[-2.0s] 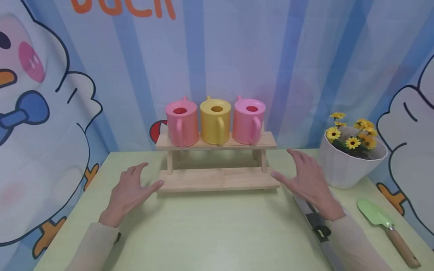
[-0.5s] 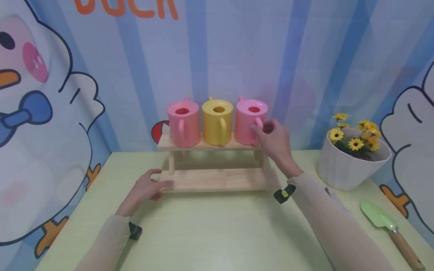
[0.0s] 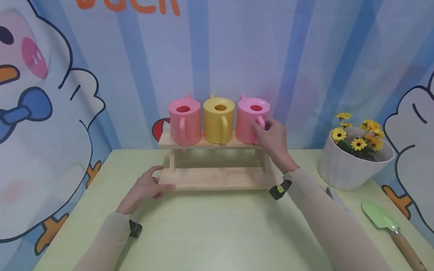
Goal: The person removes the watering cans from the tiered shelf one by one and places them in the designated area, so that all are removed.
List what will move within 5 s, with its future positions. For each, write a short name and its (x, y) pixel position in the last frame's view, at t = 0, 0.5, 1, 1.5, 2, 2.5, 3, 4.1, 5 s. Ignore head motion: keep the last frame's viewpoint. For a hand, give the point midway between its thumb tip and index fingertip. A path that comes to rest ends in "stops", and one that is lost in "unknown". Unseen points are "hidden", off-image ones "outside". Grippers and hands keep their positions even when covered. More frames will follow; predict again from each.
light pink watering can: (252, 120) (252, 120) (252, 120) (253, 120) (255, 121) (259, 128) (264, 143) (269, 182) (270, 202)
right hand: (251, 125) (250, 125) (250, 126) (255, 128) (259, 131) (264, 140) (269, 155) (273, 193) (274, 211)

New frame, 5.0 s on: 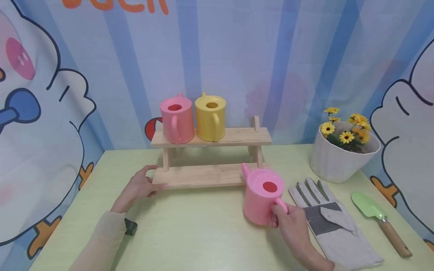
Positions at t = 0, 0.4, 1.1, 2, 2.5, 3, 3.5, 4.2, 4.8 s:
light pink watering can: (262, 196) (262, 200) (264, 202) stops
right hand: (267, 205) (266, 209) (268, 212) (266, 215) (272, 208) (282, 185) (259, 153) (223, 122) (214, 121)

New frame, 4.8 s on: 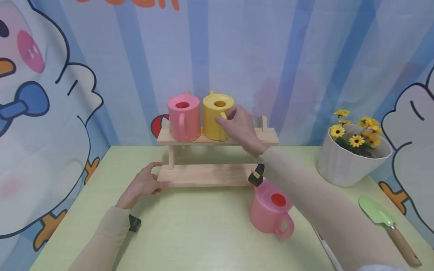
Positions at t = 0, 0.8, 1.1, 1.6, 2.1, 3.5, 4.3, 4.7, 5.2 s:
yellow watering can: (218, 117) (218, 117) (219, 117) (219, 117) (220, 117) (225, 154) (227, 186) (229, 196) (228, 204)
right hand: (221, 120) (219, 124) (217, 123) (219, 122) (223, 123) (231, 165) (232, 197) (233, 208) (231, 216)

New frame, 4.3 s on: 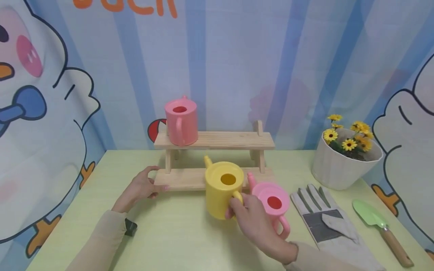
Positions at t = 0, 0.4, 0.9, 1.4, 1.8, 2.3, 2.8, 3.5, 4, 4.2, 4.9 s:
yellow watering can: (224, 190) (226, 200) (225, 208) (226, 211) stops
right hand: (229, 201) (229, 212) (227, 219) (226, 225) (226, 226) (228, 226) (236, 225) (224, 187) (195, 153) (187, 144) (179, 128)

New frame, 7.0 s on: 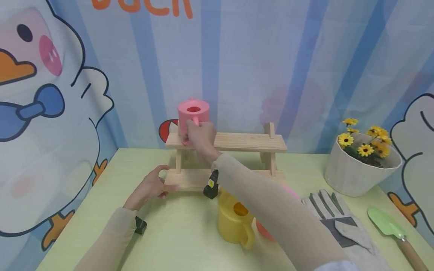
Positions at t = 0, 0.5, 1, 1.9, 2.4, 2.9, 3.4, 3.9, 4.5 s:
coral pink watering can: (194, 121) (189, 123) (186, 132) (188, 160) (188, 180) (188, 197) (188, 205) stops
right hand: (190, 127) (185, 132) (184, 144) (187, 174) (189, 197) (186, 211) (187, 222) stops

